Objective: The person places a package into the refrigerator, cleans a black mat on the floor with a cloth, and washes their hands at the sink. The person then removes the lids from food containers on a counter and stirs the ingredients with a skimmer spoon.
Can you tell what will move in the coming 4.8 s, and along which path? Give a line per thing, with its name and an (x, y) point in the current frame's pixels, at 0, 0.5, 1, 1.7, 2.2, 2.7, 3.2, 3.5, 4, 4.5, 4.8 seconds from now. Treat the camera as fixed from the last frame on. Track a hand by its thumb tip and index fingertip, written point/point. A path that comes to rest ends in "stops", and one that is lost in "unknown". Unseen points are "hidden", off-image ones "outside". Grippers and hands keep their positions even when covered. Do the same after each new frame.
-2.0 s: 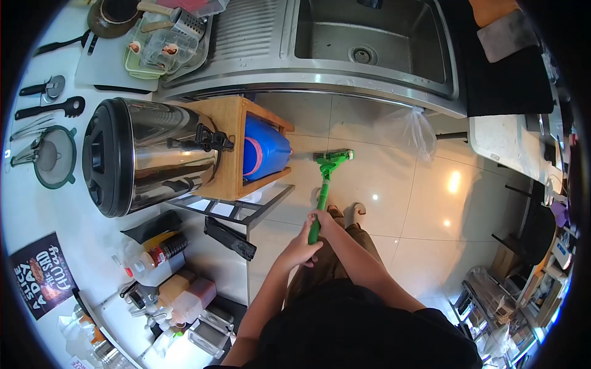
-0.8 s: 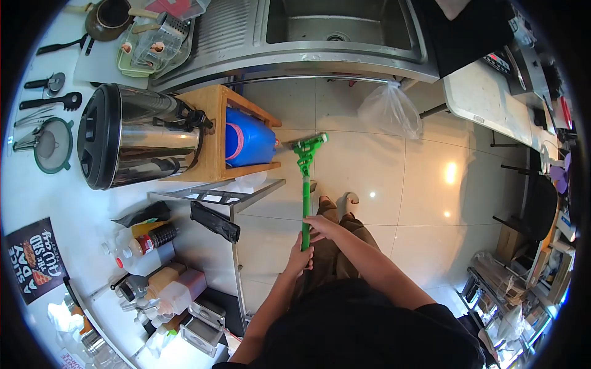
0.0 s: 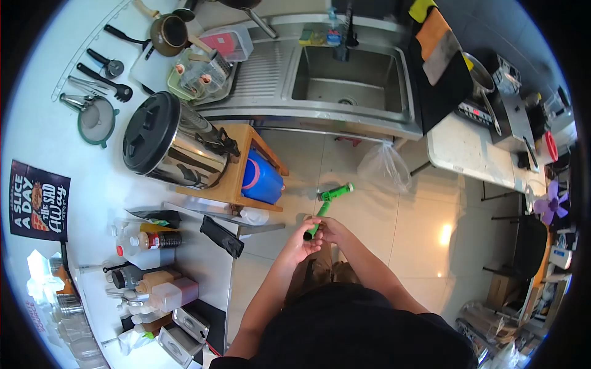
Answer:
green sponge mop: (323, 208) (276, 138) (251, 115) (217, 104) (212, 113) hidden hidden hidden hidden hidden hidden
black foil package: (223, 236) (223, 236) (223, 236) (223, 236) (223, 236) (223, 236) (226, 237) (239, 250) (279, 331) outside outside
left hand: (317, 227)/(318, 218) (282, 136)/(280, 136) (253, 106)/(251, 104) (225, 105)/(221, 100) (231, 106)/(223, 106) (196, 200)/(195, 197) (229, 240)/(231, 246) (244, 253)/(245, 253) (291, 335)/(287, 332) outside outside
right hand: (316, 216)/(312, 219) (287, 140)/(282, 146) (258, 107)/(254, 113) (228, 96)/(220, 110) (237, 105)/(232, 115) (202, 181)/(200, 186) (223, 235)/(229, 231) (239, 248)/(242, 247) (277, 333)/(275, 330) outside outside

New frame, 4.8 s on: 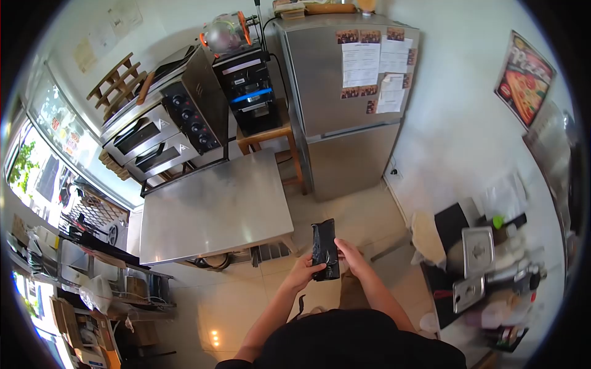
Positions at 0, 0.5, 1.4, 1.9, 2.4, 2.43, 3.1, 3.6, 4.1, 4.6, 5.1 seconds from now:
black foil package: (324, 249) (329, 169) (328, 153) (352, 149) (349, 153) (349, 153) (344, 162) (344, 153) (347, 135) (349, 126) (345, 126)
lower refrigerator door: (351, 161) (351, 161) (354, 160) (385, 163) stops
left hand: (324, 265)/(325, 255) (333, 183)/(330, 179) (332, 166)/(329, 163) (354, 164)/(353, 160) (349, 163)/(348, 163) (348, 163)/(347, 163) (343, 169)/(343, 169) (340, 161)/(339, 161) (339, 132)/(337, 130) (343, 130)/(340, 124) (342, 127)/(346, 123)
right hand: (335, 240)/(330, 243) (335, 143)/(338, 138) (335, 153)/(334, 149) (369, 154)/(368, 153) (352, 156)/(352, 158) (351, 157)/(351, 158) (344, 164)/(346, 162) (346, 156)/(347, 153) (348, 135)/(356, 133) (346, 124)/(359, 122) (345, 124)/(357, 119)

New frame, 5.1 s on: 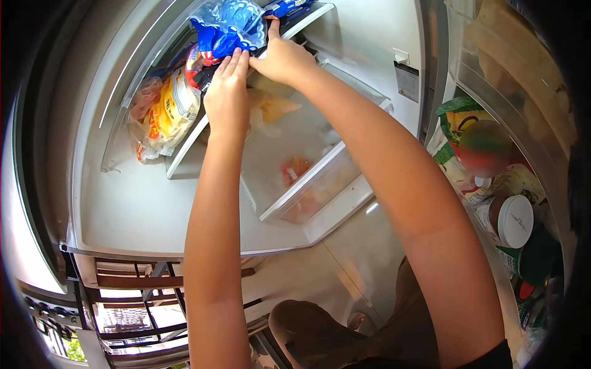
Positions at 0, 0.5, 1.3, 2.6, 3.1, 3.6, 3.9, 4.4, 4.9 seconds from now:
lower refrigerator door: (513, 161) (513, 161) (513, 161) (515, 207) (291, 219) (393, 169) stops
left hand: (242, 75)/(246, 53) (261, 96)/(260, 65) unknown
right hand: (247, 60)/(284, 19) (268, 82)/(287, 51) unknown

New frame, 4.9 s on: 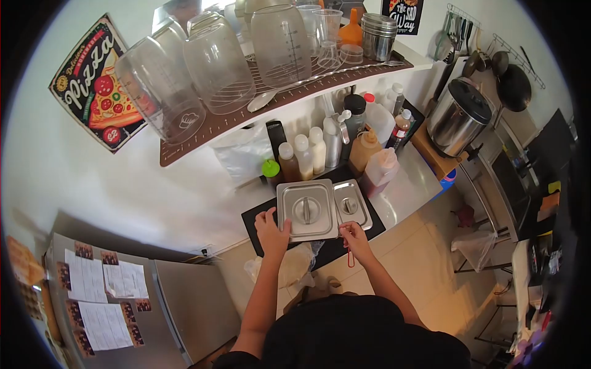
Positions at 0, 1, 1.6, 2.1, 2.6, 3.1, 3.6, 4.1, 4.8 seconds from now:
large steel pan lid: (307, 209) (238, 225) (250, 222) (255, 220) (276, 218) (295, 211) (299, 210) (300, 204) (300, 204)
large steel pan of red sauce: (308, 215) (305, 218) (321, 220) (319, 223) (305, 213) (304, 215) (301, 218) (301, 218) hidden
left hand: (287, 220)/(278, 212) (243, 223)/(241, 214) (231, 227)/(237, 213) (258, 219)/(262, 212) (275, 220)/(271, 224) (295, 210)/(288, 211) (309, 208)/(300, 201) (419, 224)/(420, 215) (480, 213)/(480, 208)
right hand: (340, 231)/(338, 228) (321, 225)/(326, 222) (340, 231)/(346, 226) (340, 233)/(343, 226) (315, 221)/(316, 217) (334, 215)/(325, 219) (339, 219)/(337, 214) (443, 228)/(438, 224) (505, 262)/(502, 260)

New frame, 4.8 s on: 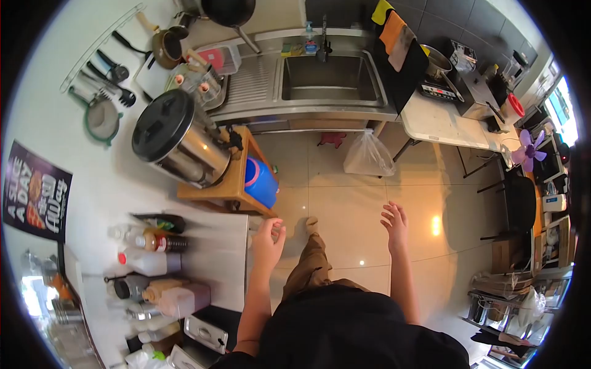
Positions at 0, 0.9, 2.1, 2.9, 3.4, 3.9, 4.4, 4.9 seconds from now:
pink and dark gray cloth: (332, 139) (332, 139) (332, 139) (331, 133) (335, 130) (343, 129) (315, 157) (316, 170)
left hand: (283, 228)/(279, 222) (328, 155)/(328, 154) (318, 151)/(318, 152) (317, 140)/(317, 143) (328, 123)/(327, 126) (338, 119)/(336, 120) (313, 148)/(309, 148) (318, 190)/(318, 189)
right hand: (395, 206)/(390, 203) (353, 159)/(353, 158) (332, 161)/(331, 159) (333, 167)/(331, 165) unknown

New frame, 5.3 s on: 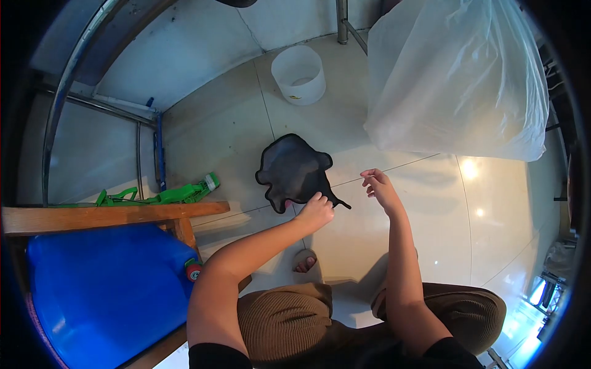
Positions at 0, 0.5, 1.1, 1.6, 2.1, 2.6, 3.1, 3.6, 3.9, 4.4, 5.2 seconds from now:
pink and dark gray cloth: (295, 172) (319, 194) (329, 207) (313, 133) (337, 168) (342, 189) (341, 193) (334, 194) (331, 191) (332, 190) (305, 184)
left hand: (325, 215)/(323, 214) (333, 243)/(331, 242) (330, 257)/(328, 255) (324, 179)/(322, 180) (341, 219)/(339, 219) (340, 231)/(337, 226) (298, 197)/(289, 195) (283, 202)/(279, 201) (283, 200)/(280, 199) (326, 208)/(332, 204) (303, 208)/(309, 200)
right hand: (368, 177)/(363, 176) (374, 172)/(370, 171) (374, 173)/(369, 171) (381, 178)/(377, 176) (389, 173)/(384, 171) (369, 186)/(371, 185) (382, 190)/(387, 190) (384, 192)/(387, 191) (373, 188)/(374, 183) (367, 188)/(374, 174) (380, 179)/(391, 169)

